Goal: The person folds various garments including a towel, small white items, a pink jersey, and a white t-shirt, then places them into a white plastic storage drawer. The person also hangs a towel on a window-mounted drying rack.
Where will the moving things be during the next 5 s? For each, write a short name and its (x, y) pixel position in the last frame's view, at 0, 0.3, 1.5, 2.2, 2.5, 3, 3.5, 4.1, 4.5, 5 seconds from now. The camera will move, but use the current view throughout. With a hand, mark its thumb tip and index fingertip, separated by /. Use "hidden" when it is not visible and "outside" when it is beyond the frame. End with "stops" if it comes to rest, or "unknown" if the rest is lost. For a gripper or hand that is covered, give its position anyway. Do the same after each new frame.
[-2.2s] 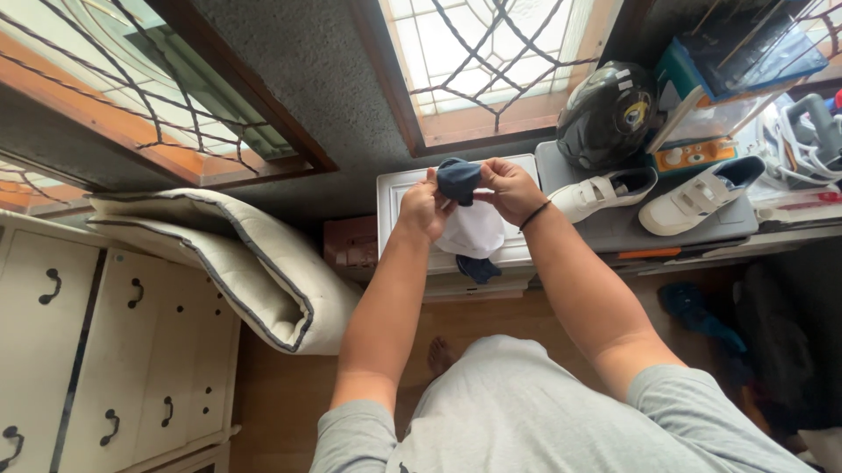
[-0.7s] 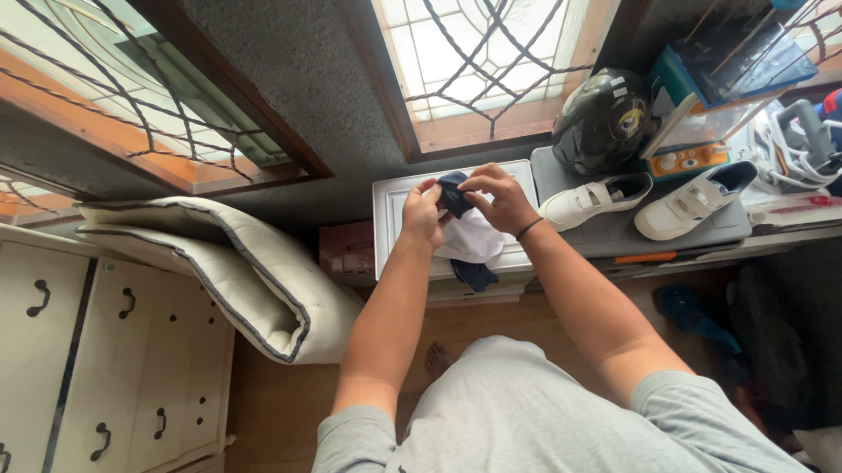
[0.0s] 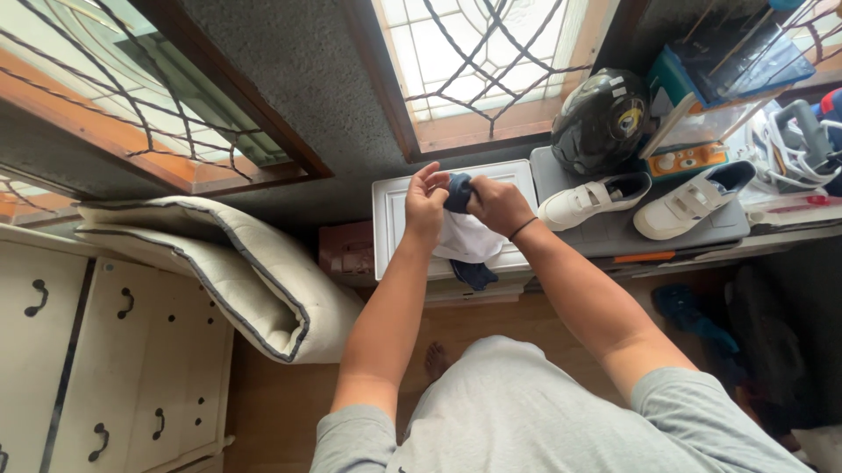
left hand: (445, 190)/(437, 165) (450, 197)/(451, 183) (464, 162)/(463, 165) (449, 165)/(457, 172) (438, 161)/(453, 175) (454, 162)/(459, 180) (466, 198)/(447, 162) (449, 211)/(437, 183) (444, 224)/(442, 221) (457, 260)/(454, 258)
right hand: (470, 193)/(472, 184) (475, 185)/(475, 178) (478, 165)/(479, 159) (481, 175)/(479, 162) (485, 170)/(476, 168) (482, 159)/(478, 161) (485, 135)/(479, 124) (596, 68)/(576, 74) (536, 151)/(528, 158) (481, 249)/(492, 234)

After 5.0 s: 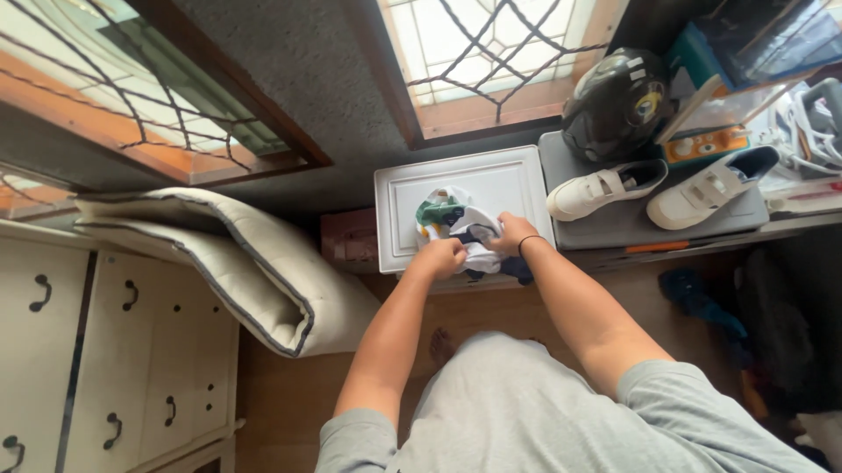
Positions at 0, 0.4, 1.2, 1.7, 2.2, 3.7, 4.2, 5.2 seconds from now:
white shirt with navy sleeves: (471, 239) (477, 235) (459, 162) (473, 192) (460, 225) (449, 215) (446, 213) (444, 219)
left hand: (464, 252)/(461, 250) (462, 209)/(450, 192) (380, 127)/(390, 127) (405, 147)/(413, 155) (420, 158)/(424, 172) (423, 181)/(433, 183) (415, 188)/(428, 189) (416, 186)/(418, 191)
right hand: (489, 240)/(500, 224) (480, 197)/(476, 186) (499, 91)/(505, 84) (478, 134)/(502, 121) (459, 217)/(467, 197) (446, 199)/(459, 190) (458, 198)/(454, 191) (450, 200)/(457, 197)

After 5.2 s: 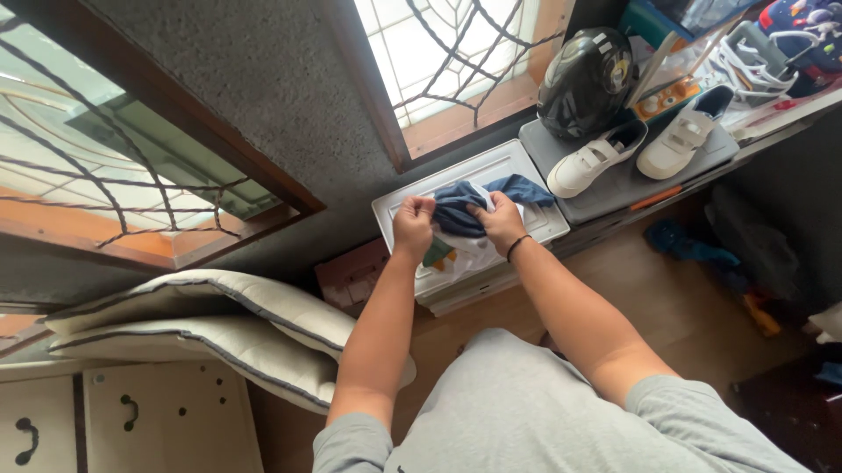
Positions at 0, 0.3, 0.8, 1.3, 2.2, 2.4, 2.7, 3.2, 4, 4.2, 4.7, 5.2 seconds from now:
left hand: (433, 198)/(435, 203) (429, 192)/(433, 200) (462, 211)/(448, 212) (449, 203)/(449, 206) (427, 186)/(435, 190) (418, 191)/(429, 193) (423, 196)/(434, 196) (435, 201)/(435, 199) (421, 194)/(433, 196) (414, 198)/(424, 195) (432, 191)/(437, 198) (450, 203)/(449, 209)
right hand: (468, 203)/(472, 199) (471, 204)/(482, 194) (463, 191)/(461, 198) (480, 178)/(472, 184) (457, 197)/(456, 193) (463, 191)/(462, 186) (464, 199)/(470, 194) (469, 207)/(469, 201) (464, 203)/(462, 197) (477, 196)/(471, 195) (473, 179)/(467, 185) (470, 182)/(466, 186)

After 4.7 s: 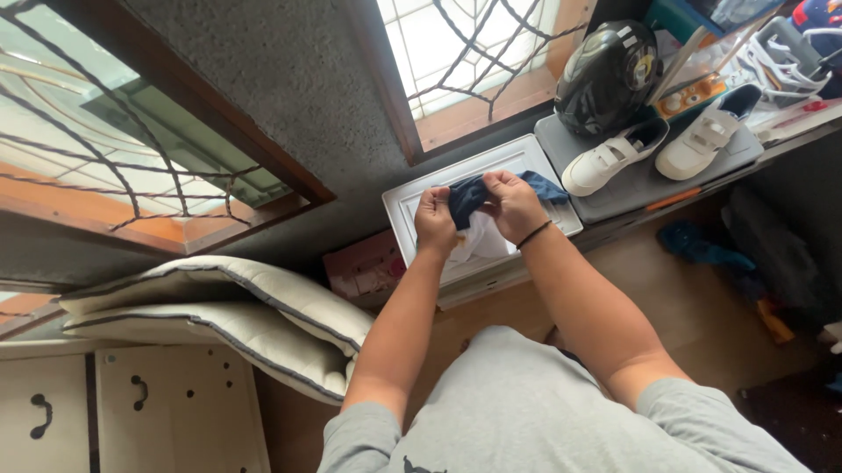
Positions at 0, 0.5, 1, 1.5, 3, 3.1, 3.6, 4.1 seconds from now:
left hand: (444, 188)/(449, 194) (463, 200)/(461, 206) (426, 194)/(439, 189) (429, 185)/(440, 189) (422, 183)/(431, 191) (437, 184)/(443, 192) (459, 202)/(457, 208) (451, 194)/(456, 197)
right hand: (486, 176)/(480, 182) (483, 179)/(479, 183) (482, 194)/(486, 192) (475, 190)/(474, 192) (506, 180)/(503, 184) (507, 181)/(503, 185) (494, 180)/(497, 180) (477, 198)/(484, 195)

